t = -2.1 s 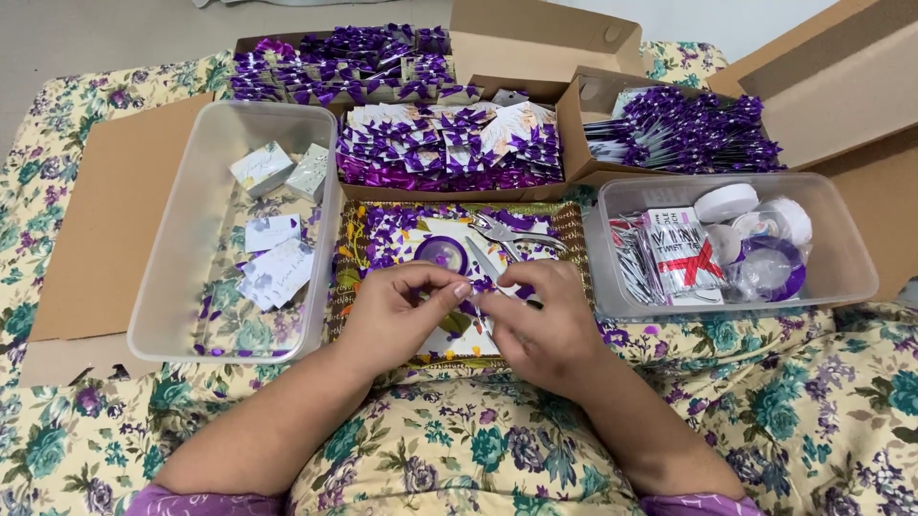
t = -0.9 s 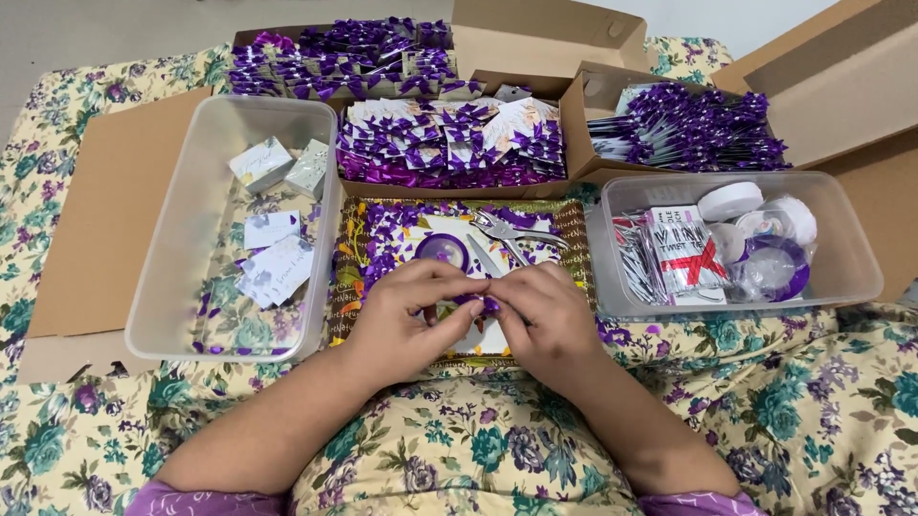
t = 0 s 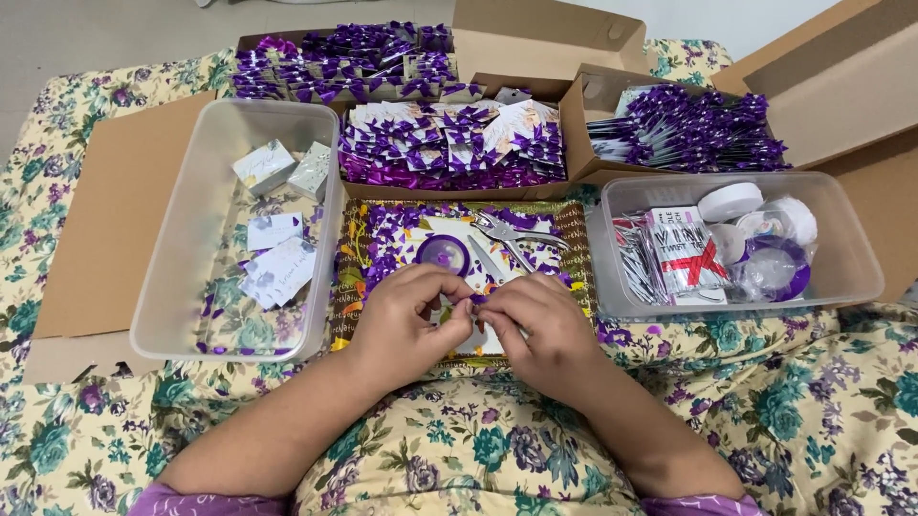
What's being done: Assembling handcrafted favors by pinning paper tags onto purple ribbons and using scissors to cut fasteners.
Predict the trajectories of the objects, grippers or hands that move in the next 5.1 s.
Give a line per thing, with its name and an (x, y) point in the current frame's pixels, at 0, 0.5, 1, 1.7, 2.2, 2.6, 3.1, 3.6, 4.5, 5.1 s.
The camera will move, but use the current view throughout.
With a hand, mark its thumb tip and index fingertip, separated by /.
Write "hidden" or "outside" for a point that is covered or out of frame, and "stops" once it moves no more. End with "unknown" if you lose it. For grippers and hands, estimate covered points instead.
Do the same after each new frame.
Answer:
left hand: (467, 300)/(469, 299) (469, 297)/(476, 291) (469, 297)/(477, 292) (473, 298)/(481, 293) (478, 302)/(483, 313) (466, 297)/(474, 303) (475, 300)/(480, 302) (468, 292)/(479, 295) (467, 282)/(476, 279) (454, 274)/(472, 278)
right hand: (485, 310)/(482, 315) (487, 307)/(489, 312) (492, 307)/(484, 314) (497, 305)/(490, 294) (490, 299)/(488, 300) (500, 291)/(497, 276) (490, 295)/(485, 294) (510, 280)/(490, 272) (479, 310)/(475, 315) (481, 309)/(475, 312)

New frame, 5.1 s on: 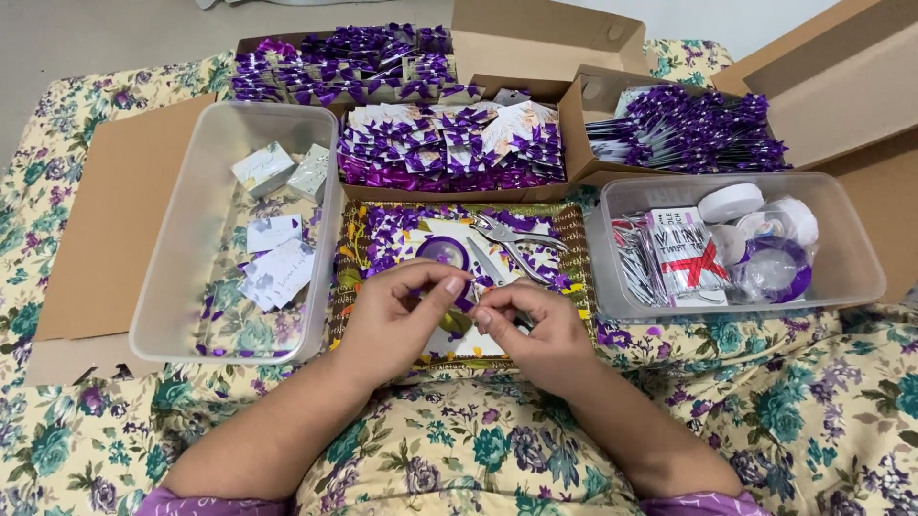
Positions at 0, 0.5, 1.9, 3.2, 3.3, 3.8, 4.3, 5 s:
left hand: (452, 276)/(470, 280) (468, 293)/(476, 284) (456, 279)/(480, 277) (349, 267)/(357, 244) (300, 240)/(303, 211) (305, 294)/(267, 267) (275, 283)/(251, 276) (249, 247)/(240, 250)
right hand: (480, 311)/(473, 313) (490, 297)/(488, 297) (476, 316)/(476, 326) (477, 325)/(480, 331) (470, 326)/(489, 336) (496, 303)/(505, 288) (509, 279)/(519, 249) (518, 270)/(516, 232)

